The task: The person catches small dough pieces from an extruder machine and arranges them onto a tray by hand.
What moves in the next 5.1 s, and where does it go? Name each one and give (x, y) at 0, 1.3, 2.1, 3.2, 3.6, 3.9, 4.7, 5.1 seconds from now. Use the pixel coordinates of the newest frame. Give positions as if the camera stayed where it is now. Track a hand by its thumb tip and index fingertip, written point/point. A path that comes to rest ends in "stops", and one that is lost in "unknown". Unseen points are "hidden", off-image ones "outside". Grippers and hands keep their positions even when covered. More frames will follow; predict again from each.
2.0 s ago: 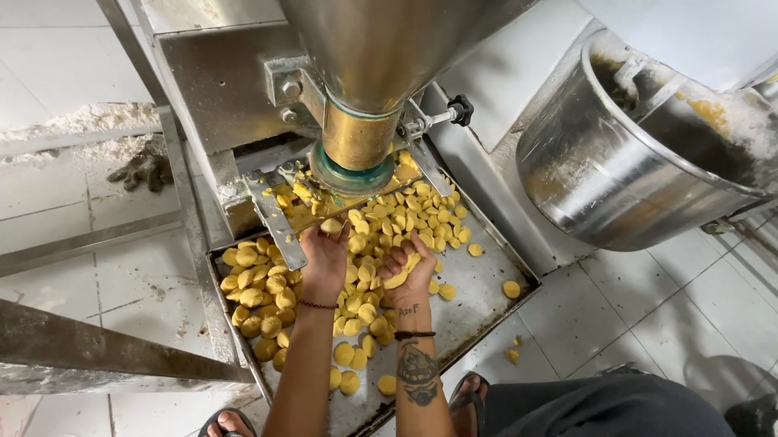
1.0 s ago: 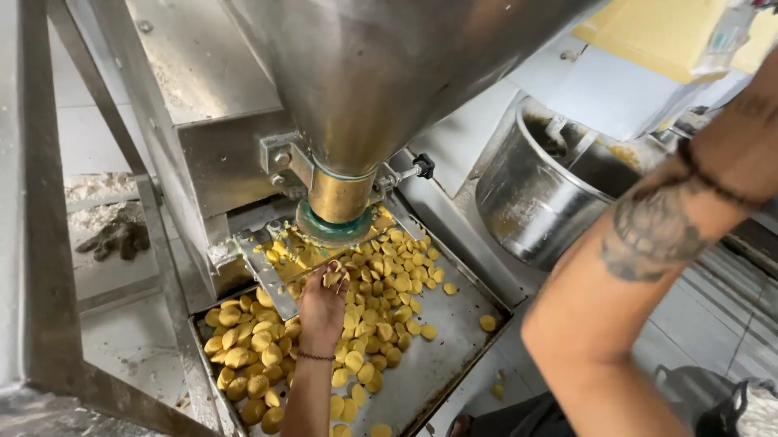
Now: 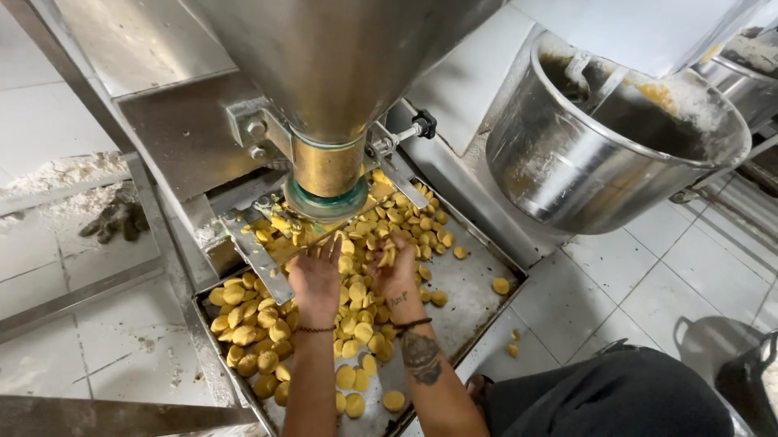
handful of yellow dough pieces: hidden hidden (327, 246) (356, 246) hidden hidden hidden hidden
handful of yellow dough pieces: hidden hidden hidden hidden hidden (331, 250) (396, 240) hidden
left hand: (302, 249)/(313, 235) (289, 247)/(297, 236) (296, 247)/(309, 232) (310, 239)/(325, 221) (306, 251)/(313, 245) (308, 251)/(317, 250) (303, 251)/(312, 240) (301, 246)/(313, 237)
right hand: (394, 233)/(391, 242) (434, 233)/(414, 232) (371, 222)/(351, 227) (366, 225)/(354, 233) (414, 205)/(420, 208) (423, 192)/(430, 184) (415, 222)/(402, 227) (408, 212)/(404, 209)

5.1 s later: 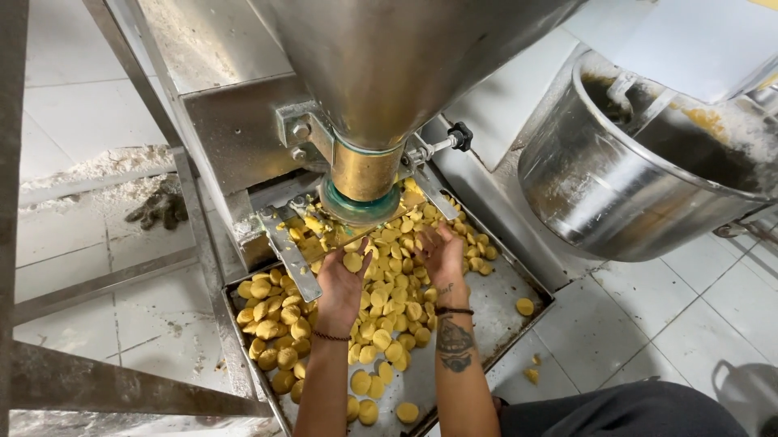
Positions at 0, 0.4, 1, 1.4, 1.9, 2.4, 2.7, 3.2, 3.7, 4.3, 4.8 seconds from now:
handful of yellow dough pieces: (353, 257) (363, 254) (393, 246) (391, 243) hidden hidden hidden hidden hidden hidden hidden
handful of yellow dough pieces: hidden hidden hidden (346, 253) (345, 256) (380, 266) (417, 279) hidden hidden hidden hidden
handful of yellow dough pieces: hidden hidden hidden hidden hidden hidden hidden (347, 253) (354, 254) (459, 252) hidden
left hand: (335, 249)/(347, 241) (335, 243)/(351, 230) (319, 251)/(330, 236) (333, 245)/(339, 238) (335, 248)/(340, 233) (338, 240)/(350, 229) (326, 248)/(328, 239) (330, 248)/(341, 242) (357, 265)/(363, 247) (331, 249)/(343, 235) (341, 243)/(356, 232)
right hand: (441, 224)/(436, 221) (384, 232)/(365, 239) (405, 231)/(400, 229) (396, 232)/(396, 224) (372, 255)/(372, 246) (381, 245)/(381, 243) (411, 271)/(411, 270) (418, 287)/(417, 276) (393, 243)/(387, 236) (454, 246)/(452, 236) (472, 236)/(474, 232)

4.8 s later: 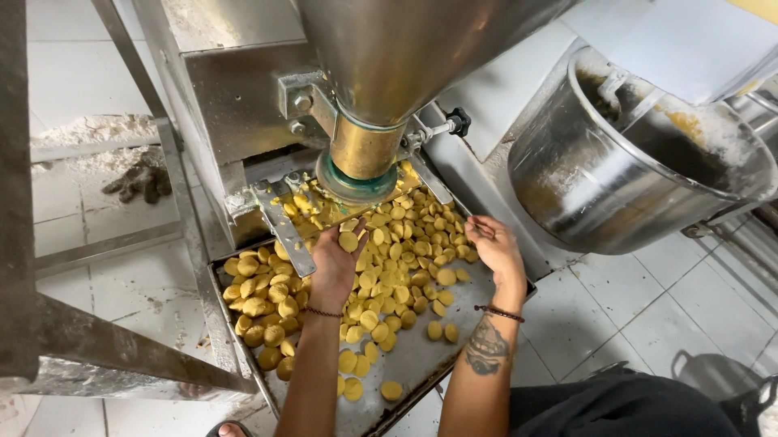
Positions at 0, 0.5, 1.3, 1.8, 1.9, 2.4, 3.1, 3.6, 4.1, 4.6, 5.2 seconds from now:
handful of yellow dough pieces: (349, 238) (393, 255) (453, 253) hidden hidden hidden hidden hidden hidden hidden hidden
handful of yellow dough pieces: hidden hidden (329, 228) (337, 236) (343, 232) (420, 250) hidden hidden hidden hidden hidden
handful of yellow dough pieces: hidden hidden hidden hidden hidden hidden (338, 231) (406, 250) (475, 242) (469, 259) hidden
handful of yellow dough pieces: hidden hidden hidden hidden hidden hidden hidden hidden (338, 228) (331, 228) (398, 255)
left hand: (332, 227)/(348, 217) (344, 224)/(361, 210) (316, 226)/(328, 220) (319, 222)/(330, 216) (324, 222)/(334, 216) (312, 223)/(324, 222) (318, 219)/(329, 212) (315, 219)/(331, 207) (313, 222)/(327, 213) (318, 219)/(326, 211) (344, 221)/(364, 210)
right hand: (465, 225)/(467, 222) (414, 225)/(394, 230) (460, 237)/(448, 250) (426, 238)/(420, 231) (404, 234)/(397, 230) (442, 241)/(424, 237) (446, 231)/(436, 225) (408, 231)/(405, 229) (469, 242)/(471, 238) (459, 261)/(467, 251) (425, 220)/(399, 225)

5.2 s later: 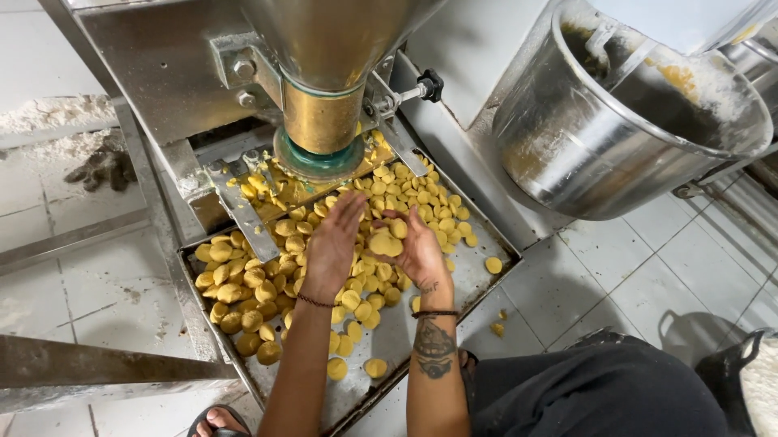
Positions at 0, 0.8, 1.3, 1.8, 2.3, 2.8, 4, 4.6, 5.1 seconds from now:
handful of yellow dough pieces: (388, 239) (467, 224) (469, 228) hidden hidden hidden hidden hidden hidden
handful of yellow dough pieces: hidden (310, 221) (317, 216) (325, 215) (330, 222) (452, 231) (435, 238) (465, 227) hidden
left hand: (329, 208)/(350, 195) (290, 207)/(299, 209) (296, 203)/(308, 202) (298, 204)/(318, 192) (309, 204)/(314, 195) (291, 211)/(304, 202) (284, 210)/(296, 195) (291, 207)/(300, 205) (296, 208)/(307, 201)
right hand: (414, 202)/(387, 207) (461, 227)/(457, 218) (457, 222)/(454, 222) (456, 224)/(455, 223) (385, 205)/(365, 209) (470, 225)/(457, 226) (428, 207)/(436, 209) (462, 234)/(469, 223) (470, 243)/(463, 232)

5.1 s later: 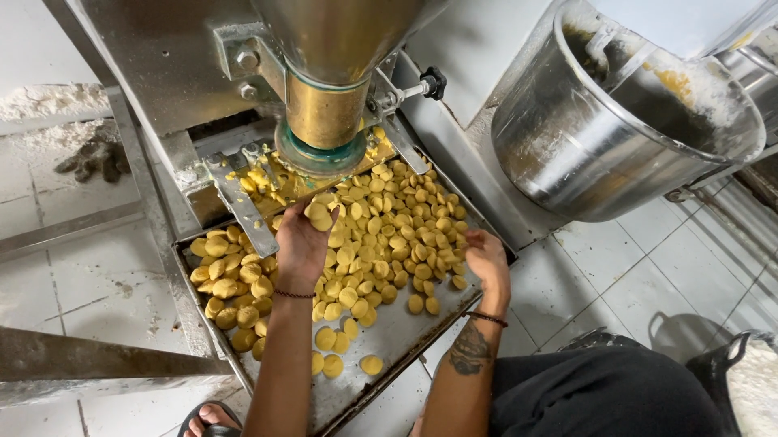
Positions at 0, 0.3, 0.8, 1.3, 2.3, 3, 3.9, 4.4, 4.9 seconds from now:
handful of yellow dough pieces: (320, 214) (352, 211) (457, 241) hidden hidden hidden hidden hidden hidden
handful of yellow dough pieces: hidden hidden (313, 219) (318, 216) (446, 235) hidden hidden hidden hidden
handful of yellow dough pieces: hidden hidden hidden hidden hidden (328, 212) (464, 229) (478, 245) hidden
handful of yellow dough pieces: hidden hidden hidden hidden hidden hidden (325, 221) (321, 213) (354, 218)
left hand: (295, 206)/(307, 199) (319, 203)/(338, 194) (290, 208)/(307, 198) (290, 209)/(306, 194) (296, 209)/(310, 194) (308, 203)/(315, 190) (294, 211)/(304, 205) (301, 203)/(311, 202) (335, 209)/(343, 193)
right hand: (469, 244)/(462, 233) (407, 197)/(386, 199) (481, 239)/(465, 233) (503, 230)/(493, 230) (464, 225)/(452, 225) (408, 207)/(392, 200) (481, 218)/(475, 224) (492, 246)/(483, 244) (396, 205)/(370, 208)

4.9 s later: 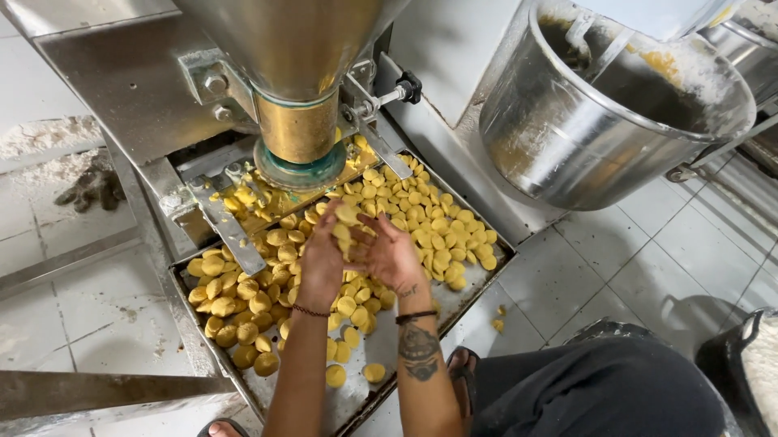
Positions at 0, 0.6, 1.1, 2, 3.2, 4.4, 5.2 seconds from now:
handful of yellow dough pieces: (344, 226) (453, 249) hidden hidden hidden hidden hidden
handful of yellow dough pieces: hidden (318, 229) (306, 228) (325, 226) (456, 199) hidden hidden
handful of yellow dough pieces: hidden hidden hidden hidden (306, 231) (388, 238) hidden
left hand: (323, 219)/(331, 202) (291, 221)/(306, 210) (284, 228)/(291, 227) (293, 218)/(308, 202) (276, 228)/(296, 210) (287, 223)/(301, 206) (286, 223)/(301, 208)
right hand: (384, 210)/(360, 215) (464, 233)/(458, 238) (465, 221)/(472, 226) (449, 219)/(446, 214) (480, 192)/(461, 202) (403, 219)/(382, 223) (404, 213)/(391, 206)

